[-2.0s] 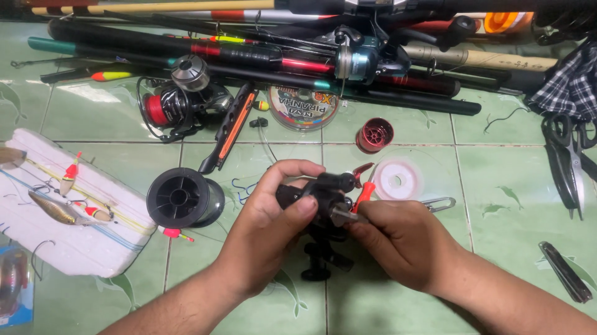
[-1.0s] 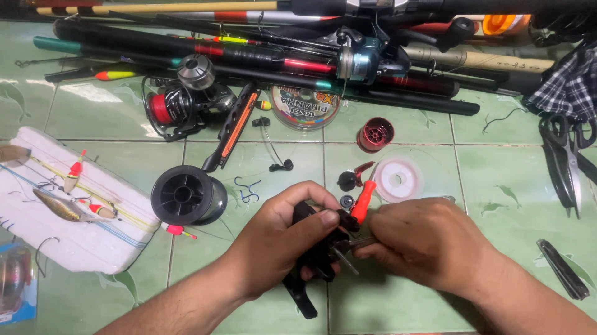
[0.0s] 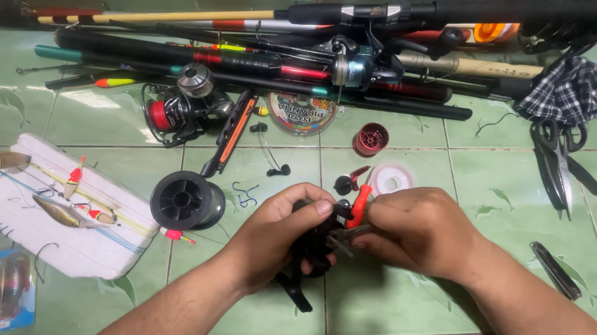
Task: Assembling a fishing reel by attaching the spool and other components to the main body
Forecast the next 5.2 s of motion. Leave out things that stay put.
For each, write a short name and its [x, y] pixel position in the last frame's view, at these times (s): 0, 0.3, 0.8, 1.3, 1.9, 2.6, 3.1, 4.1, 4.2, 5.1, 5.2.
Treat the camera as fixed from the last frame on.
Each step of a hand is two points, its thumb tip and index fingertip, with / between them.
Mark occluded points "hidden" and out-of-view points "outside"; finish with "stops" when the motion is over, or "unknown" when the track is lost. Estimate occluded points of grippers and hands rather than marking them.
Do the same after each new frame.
black fishing reel body: [312, 237] [301, 221] [294, 195] [296, 176] [282, 172] [285, 176] [265, 168] [294, 181] [298, 183] [305, 199] [305, 198]
small silver wrench: [353, 233] [368, 229] [411, 161] [410, 146] [420, 149] stops
red metal reel spool: [370, 140] [370, 140] [370, 140] [370, 140] [370, 140] [370, 140] [370, 140] [395, 151] [398, 158] [383, 184] [385, 185]
left hand: [324, 206]/[333, 210] [300, 183]/[314, 182] [266, 170]/[292, 162] [276, 176]/[287, 146] [274, 176]/[283, 155] [291, 201]/[288, 152] [276, 190]/[262, 147] [305, 200]/[293, 158] [310, 202]/[299, 160] [325, 223]/[300, 173] [325, 222]/[302, 172]
right hand: [360, 243]/[390, 238] [367, 239]/[368, 235] [428, 157]/[434, 162] [425, 149]/[424, 142] [370, 200]/[362, 185] [348, 203]/[349, 198] [382, 167]/[379, 154] [393, 171]/[416, 136] [395, 179]/[428, 138] [375, 200]/[400, 159] [377, 203]/[402, 163]

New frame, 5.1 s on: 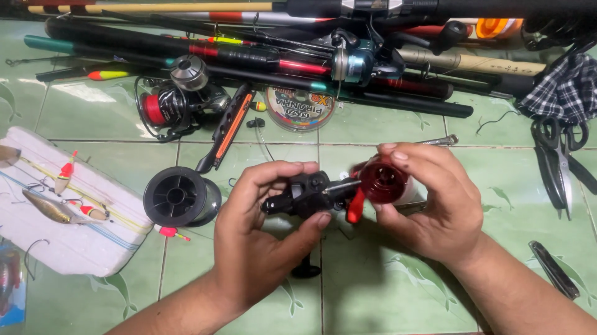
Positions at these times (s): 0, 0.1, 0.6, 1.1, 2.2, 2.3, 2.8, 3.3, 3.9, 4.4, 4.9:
black fishing reel body: [303, 195] [303, 195] [302, 185] [268, 167] [276, 170] [276, 170] [283, 177] [285, 179] [302, 196] [311, 200] [313, 202]
red metal reel spool: [383, 181] [385, 182] [383, 179] [385, 134] [369, 138] stops
small metal washer: hidden hidden hidden hidden hidden [342, 178] [345, 170] [348, 163] [364, 193] [361, 197] [360, 197]
orange-handled screwdriver: [355, 206] [355, 206] [355, 206] [355, 206] [364, 224] [365, 224] [364, 229] stops
left hand: [324, 220]/[298, 169] [324, 219]/[300, 168] [317, 212]/[294, 159] [285, 188]/[268, 141] [292, 191]/[279, 148] [292, 192]/[279, 147] [300, 200]/[287, 152] [301, 200]/[289, 154] [321, 217]/[315, 170] [328, 221]/[325, 176] [328, 222]/[325, 177]
right hand: [374, 197]/[400, 156] [376, 200]/[402, 159] [376, 202]/[415, 165] [385, 154]/[394, 117] [360, 187]/[360, 178] [351, 183]/[355, 174] [347, 188]/[347, 175] [350, 196]/[353, 182] [373, 206]/[379, 196] [373, 200]/[372, 189] [371, 199]/[370, 184]

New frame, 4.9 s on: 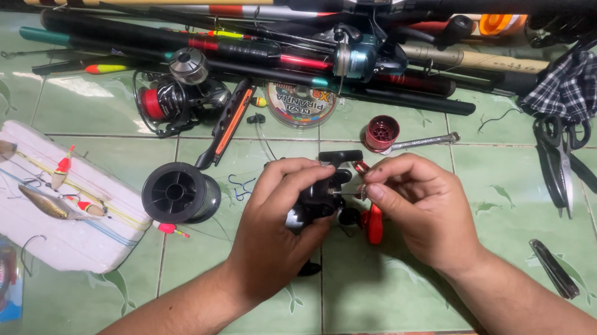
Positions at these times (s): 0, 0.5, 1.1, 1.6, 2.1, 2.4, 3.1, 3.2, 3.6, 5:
black fishing reel body: [316, 195] [317, 197] [316, 198] [296, 179] [298, 182] [305, 186] [305, 194] [303, 194] [306, 195] [324, 198]
red metal reel spool: [382, 132] [382, 132] [382, 132] [377, 132] [385, 159] [384, 174] [361, 181] [358, 182] [352, 182] [363, 193]
small metal washer: [363, 192] [365, 195] [336, 179] [312, 167] [321, 174] hidden hidden hidden hidden hidden
left hand: [331, 215]/[329, 170] [329, 222]/[332, 171] [332, 225]/[333, 175] [313, 200]/[306, 154] [315, 205]/[296, 152] [320, 212]/[301, 158] [331, 219]/[313, 165] [330, 218]/[311, 164] [330, 219]/[314, 165] [340, 230]/[330, 165]
right hand: [374, 193]/[373, 179] [373, 208]/[368, 190] [375, 201]/[369, 177] [374, 157]/[385, 112] [381, 170]/[392, 124] [375, 196]/[412, 154] [362, 205]/[381, 165] [361, 206]/[377, 165] [360, 206]/[365, 168] [370, 222]/[373, 165]

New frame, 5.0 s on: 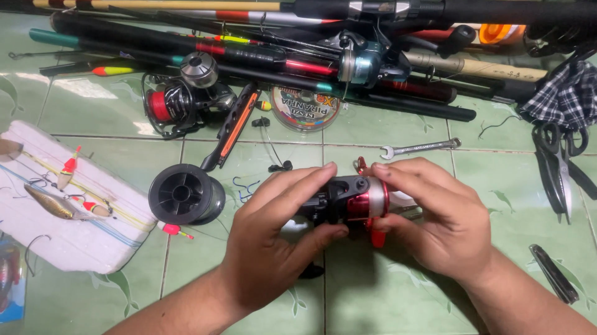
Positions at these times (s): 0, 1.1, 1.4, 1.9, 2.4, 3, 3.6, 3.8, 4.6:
black fishing reel body: [328, 202] [297, 185] [289, 186] [289, 186] [298, 192] [302, 201] stops
red metal reel spool: [369, 198] [312, 159] [299, 154] [298, 155] [326, 177] [344, 198] [343, 198] [341, 196] [344, 202]
black drag knob: [351, 221] [351, 221] [351, 221] [354, 215] [382, 177] [379, 182] [374, 189] [372, 191] [367, 199]
left hand: [344, 234]/[335, 169] [278, 173]/[309, 148] [270, 160]/[304, 149] [274, 163]/[301, 156] [309, 195]/[316, 164] [332, 221]/[331, 174] [331, 222]/[329, 175] [329, 217]/[330, 176] [332, 219]/[333, 180]
right hand: [373, 226]/[377, 169] [461, 174]/[400, 138] [376, 216]/[355, 196] [359, 228]/[355, 213] [400, 181]/[391, 166] [391, 203]/[402, 190] [379, 212]/[391, 202] [375, 213]/[386, 203] [379, 218]/[381, 197]

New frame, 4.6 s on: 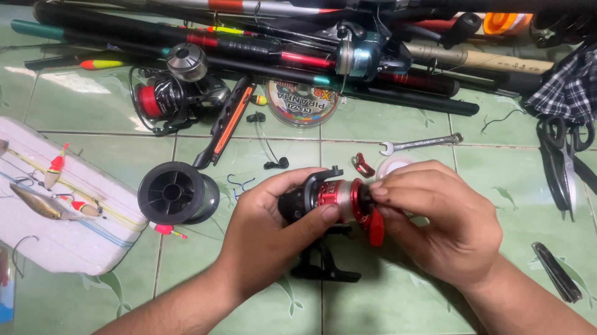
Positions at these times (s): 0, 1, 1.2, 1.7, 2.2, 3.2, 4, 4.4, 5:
black fishing reel body: [298, 202] [306, 193] [313, 197] [312, 195] [321, 201] [313, 193] [310, 194] [322, 201] [338, 219]
red metal reel spool: [343, 200] [348, 192] [356, 200] [355, 196] [359, 202] [356, 193] [353, 195] [362, 202] [373, 212]
black drag knob: [367, 197] [374, 192] [382, 200] [379, 193] [380, 193] [381, 193] [378, 195] hidden hidden
left hand: [331, 218]/[331, 178] [328, 213]/[326, 162] [335, 225]/[331, 165] [333, 220]/[328, 161] [338, 230]/[334, 167] [336, 216]/[328, 158] [334, 217]/[325, 159] [342, 229]/[334, 165] [346, 240]/[353, 195]
right hand: [379, 216]/[381, 195] [376, 212]/[380, 189] [387, 210]/[391, 201] [383, 205]/[385, 182] [386, 188]/[385, 224] [395, 185]/[384, 186] [381, 201]/[374, 200] [390, 192]/[384, 199] [386, 196]/[383, 221]

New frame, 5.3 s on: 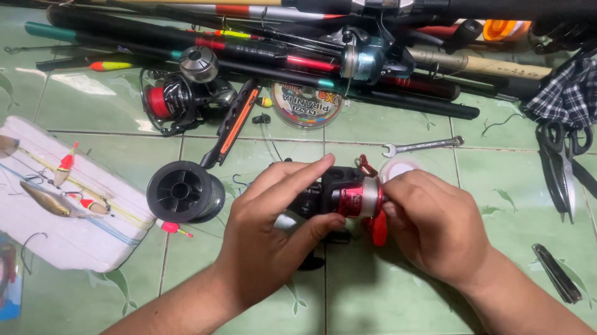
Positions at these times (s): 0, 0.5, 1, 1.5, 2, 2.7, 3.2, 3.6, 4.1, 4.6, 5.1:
black fishing reel body: [319, 195] [319, 195] [329, 203] [326, 199] [324, 200] [325, 199] [316, 196] [325, 202] [316, 204] [319, 209] [324, 209]
left hand: [341, 222]/[333, 160] [343, 221]/[331, 158] [345, 228]/[342, 173] [343, 228]/[339, 168] [345, 229]/[340, 166] [343, 228]/[337, 168] [338, 224]/[331, 163] [345, 232]/[337, 171] [339, 230]/[336, 174] [349, 239]/[335, 173] [351, 240]/[333, 180]
right hand: [387, 205]/[383, 193] [391, 198]/[385, 198] [390, 194]/[401, 225] [388, 192]/[381, 233] [384, 206]/[389, 214] [387, 202]/[382, 232] [382, 209]/[377, 188] [389, 198]/[376, 222] [379, 214]/[382, 206] [386, 200]/[389, 221] [387, 195]/[382, 222]

